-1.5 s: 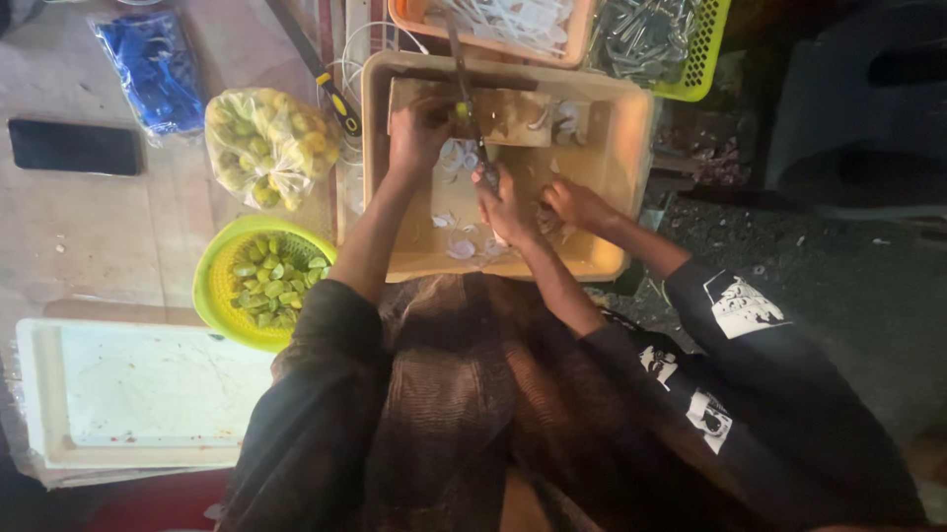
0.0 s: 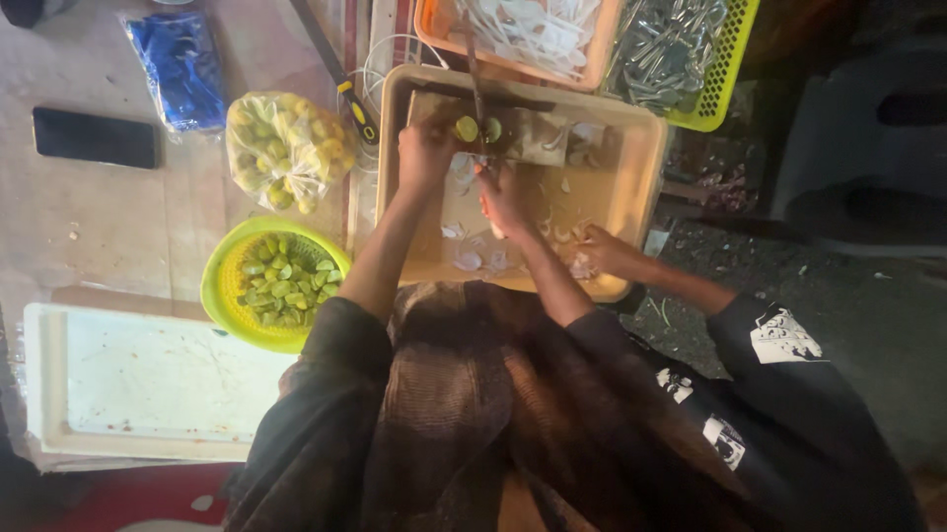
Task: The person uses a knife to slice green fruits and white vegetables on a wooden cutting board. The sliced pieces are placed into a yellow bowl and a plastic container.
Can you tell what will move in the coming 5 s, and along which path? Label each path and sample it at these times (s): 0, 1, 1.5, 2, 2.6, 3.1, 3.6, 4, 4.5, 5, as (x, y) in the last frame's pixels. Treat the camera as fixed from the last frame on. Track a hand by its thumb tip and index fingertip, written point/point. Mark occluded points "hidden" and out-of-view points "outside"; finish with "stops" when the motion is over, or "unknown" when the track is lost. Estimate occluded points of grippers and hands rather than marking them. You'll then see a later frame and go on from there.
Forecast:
long kitchen knife: (481, 121) (470, 121) (461, 134) (479, 129) (518, 127) (490, 133) (501, 134) (502, 133) (516, 136) (505, 132)
small green lime: (468, 130) (453, 131) (488, 121) (488, 121) (488, 121) (488, 121) (495, 122) (488, 128) hidden hidden
left hand: (451, 129)/(454, 109) (453, 144)/(452, 119) (447, 133)/(440, 116) (459, 152)/(448, 101) (427, 164)/(419, 152) (386, 205)/(365, 186) (476, 119)/(477, 106) (495, 131)/(488, 102) (388, 206)/(388, 188) (281, 209)/(270, 187)
right hand: (478, 167)/(481, 170) (470, 168)/(468, 173) (461, 183)/(465, 188) (473, 176)/(471, 173) (508, 184)/(504, 190) (485, 176)/(498, 180) (500, 182)/(513, 184) (498, 181)/(499, 183) (502, 189)/(505, 191) (501, 191)/(501, 191)

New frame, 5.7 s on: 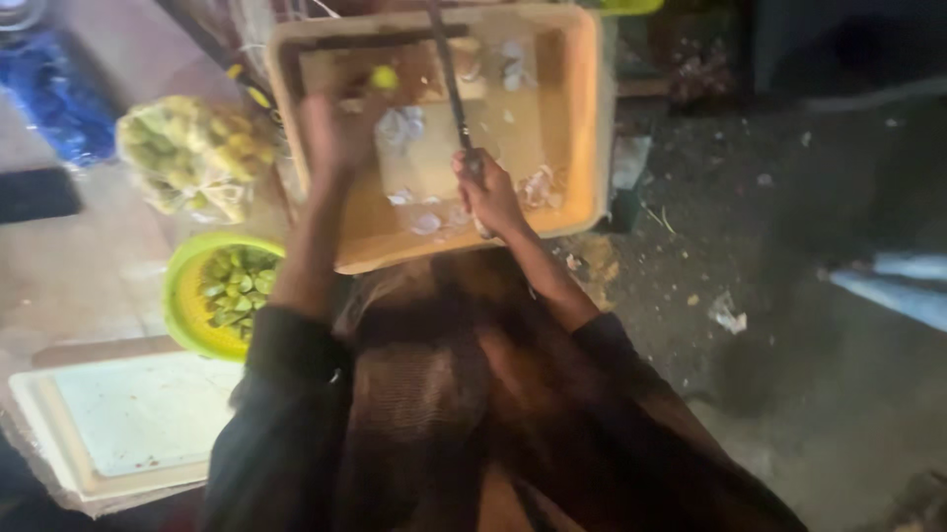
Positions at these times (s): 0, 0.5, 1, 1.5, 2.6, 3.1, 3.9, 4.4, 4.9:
long kitchen knife: (457, 112) (433, 104) (430, 88) (430, 76) (443, 83) (447, 117) (365, 116) (356, 139) (360, 132)
small green lime: (383, 78) (417, 85) (423, 77) (415, 80) (406, 109) (406, 109) (360, 130) (333, 142) (342, 134)
left hand: (377, 98)/(364, 75) (409, 95)/(404, 73) (406, 90)/(404, 75) (404, 92)/(398, 73) (386, 118)/(366, 93) (259, 273)/(199, 264) (356, 128)/(335, 116) (355, 124)/(348, 120) (348, 123)/(345, 111)
right hand: (449, 163)/(451, 163) (437, 153)/(441, 156) (438, 144)/(452, 145) (435, 138)/(442, 145) (441, 134)/(444, 136) (451, 164)/(461, 170) (389, 171)/(409, 181) (376, 188)/(391, 182) (382, 183)/(394, 177)

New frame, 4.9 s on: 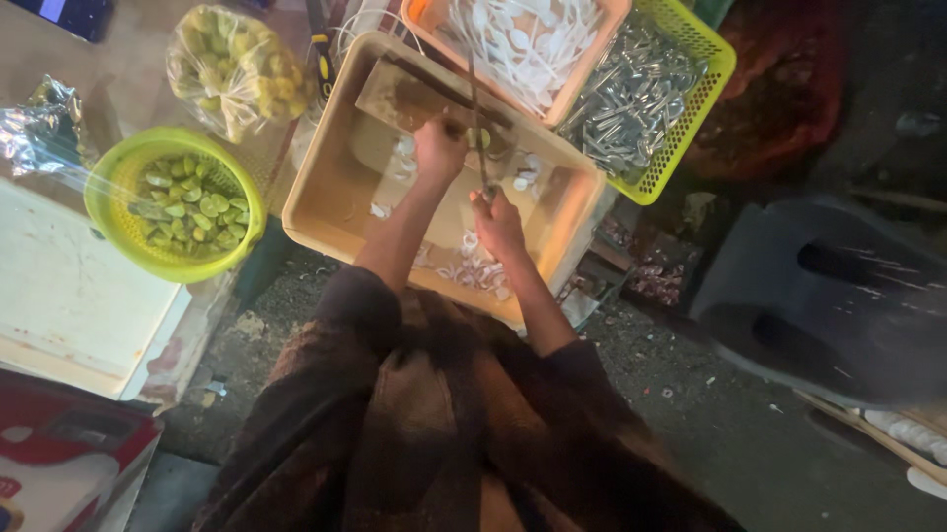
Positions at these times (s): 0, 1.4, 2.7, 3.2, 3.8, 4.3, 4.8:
long kitchen knife: (479, 145) (524, 170) (480, 151) (479, 135) (470, 137) (469, 135) (495, 145)
left hand: (465, 132)/(467, 123) (227, 129)/(194, 111) (466, 134)/(465, 122) (467, 138)/(467, 127) (456, 139)/(454, 119) (459, 144)/(459, 119) (475, 146)/(480, 128)
right hand: (473, 193)/(480, 194) (500, 217)/(498, 214) (471, 186)/(475, 189) (466, 187)/(472, 196) (460, 180)/(464, 191) (459, 184)/(458, 187) (483, 189)/(489, 193)

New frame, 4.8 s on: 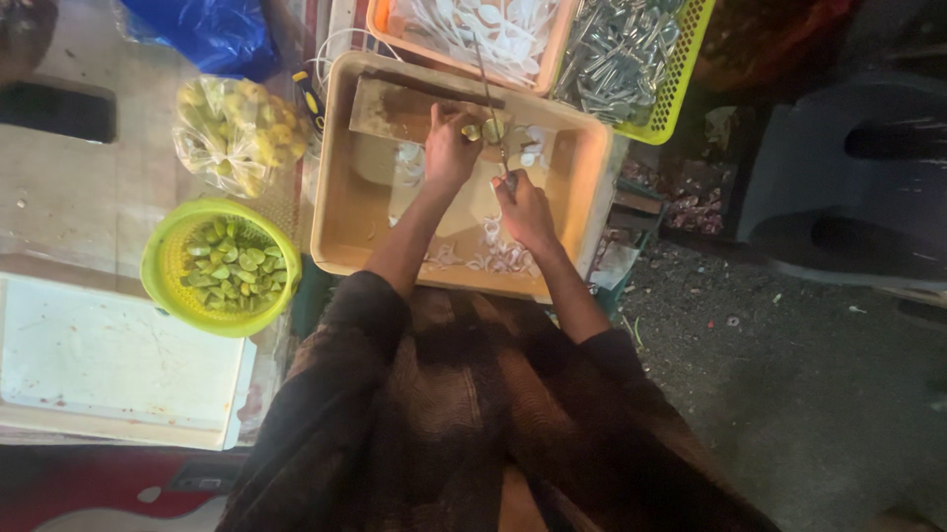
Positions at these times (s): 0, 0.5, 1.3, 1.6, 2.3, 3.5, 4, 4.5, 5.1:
long kitchen knife: (497, 136) (504, 138) (499, 132) (533, 151) (452, 155) (594, 145) (556, 151) (513, 139) (498, 128)
small yellow-green lime: (482, 132) (491, 132) (486, 137) (480, 138) (224, 279) hidden hidden hidden hidden
small green lime: hidden hidden hidden hidden hidden (313, 306) (509, 133) (499, 133) (488, 133)
left hand: (479, 142)/(478, 122) (484, 137)/(484, 126) (491, 158)/(484, 119) (488, 144)/(488, 127) (237, 264)/(210, 250) (313, 289)/(308, 271) (507, 136)/(508, 118) (491, 139)/(490, 126) (492, 135)/(488, 130)
right hand: (496, 183)/(504, 185) (497, 185)/(501, 194) (496, 191)/(494, 191) (520, 199)/(518, 198) (453, 203)/(452, 203) (571, 190)/(565, 185) (545, 193)/(542, 197) (510, 186)/(510, 189) (499, 174)/(503, 184)

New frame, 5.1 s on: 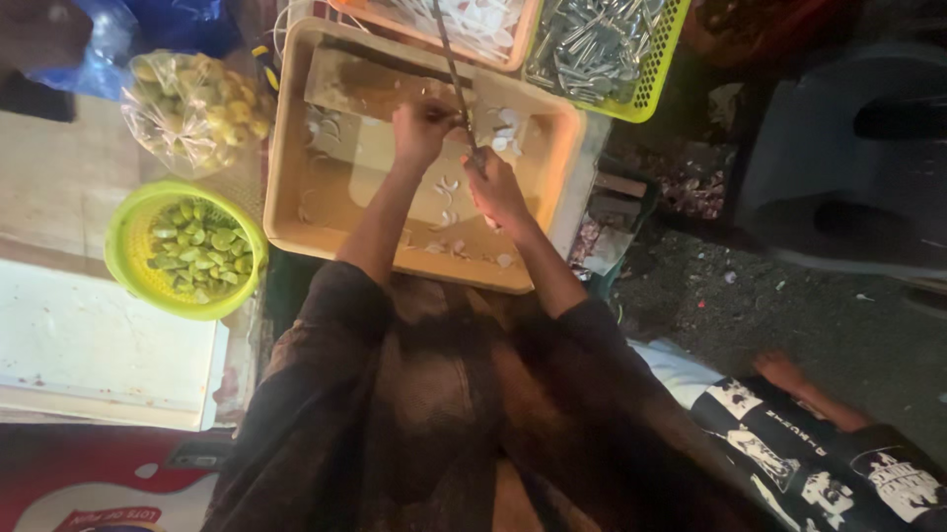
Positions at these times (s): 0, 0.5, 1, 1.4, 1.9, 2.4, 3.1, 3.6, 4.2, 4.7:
long kitchen knife: (465, 115) (466, 119) (457, 128) (458, 129) (463, 134) (463, 132) (492, 120) (495, 141) (496, 124) (503, 122)
small green lime: (457, 120) (466, 111) (464, 108) (461, 109) (463, 109) (465, 107) (471, 104) (471, 110) (477, 112) (343, 177)
left hand: (461, 121)/(457, 116) (452, 116)/(444, 104) (449, 116)/(444, 108) (450, 118)/(442, 102) (456, 115)/(448, 110) (452, 124)/(447, 114) (473, 121)/(466, 98) (467, 118)/(465, 111) (473, 131)/(474, 90) (356, 189)/(344, 167)
right hand: (467, 163)/(472, 174) (464, 160)/(476, 160) (459, 165)/(472, 165) (453, 162)/(467, 163) (465, 181)/(476, 183) (460, 170)/(473, 169) (488, 162)/(491, 166) (492, 183)/(496, 193) (491, 174)/(491, 175) (491, 175)/(491, 177)

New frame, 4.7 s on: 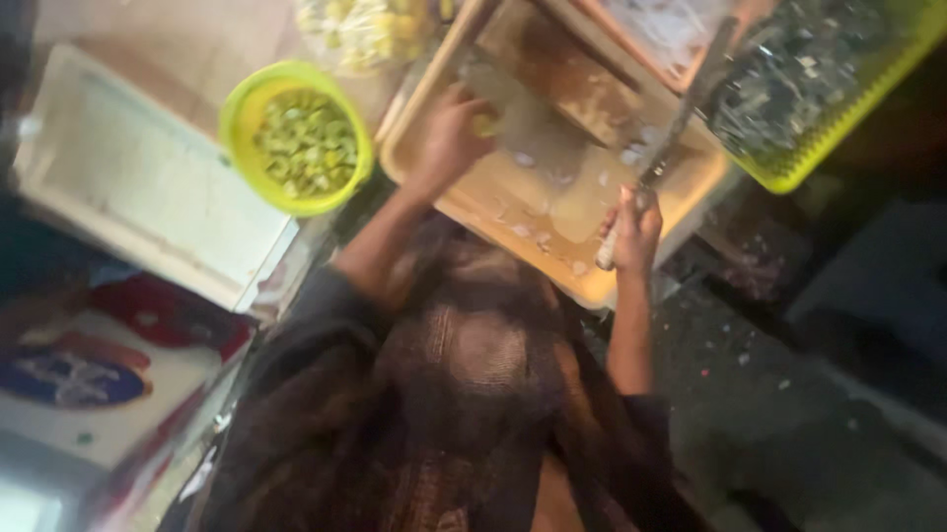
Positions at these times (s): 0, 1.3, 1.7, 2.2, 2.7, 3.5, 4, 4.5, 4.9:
long kitchen knife: (666, 145) (639, 142) (650, 152) (654, 159) (638, 134) (620, 126) (648, 121) (619, 139) (619, 121)
small yellow lime: hidden hidden outside (611, 101) (628, 118) (623, 123) (619, 104) (622, 110) (623, 113)
left hand: (488, 143)/(490, 116) (365, 7)/outside (397, 4)/outside (595, 111)/(606, 83) (621, 121)/(627, 107) (615, 106)/(621, 92) stops
right hand: (626, 190)/(623, 191) (601, 188)/(599, 189) (609, 197)/(608, 196) (616, 201)/(615, 202) (608, 175)/(606, 183) (591, 158)/(588, 167) (615, 176)/(614, 176) (601, 177)/(612, 182) (594, 161)/(601, 169)

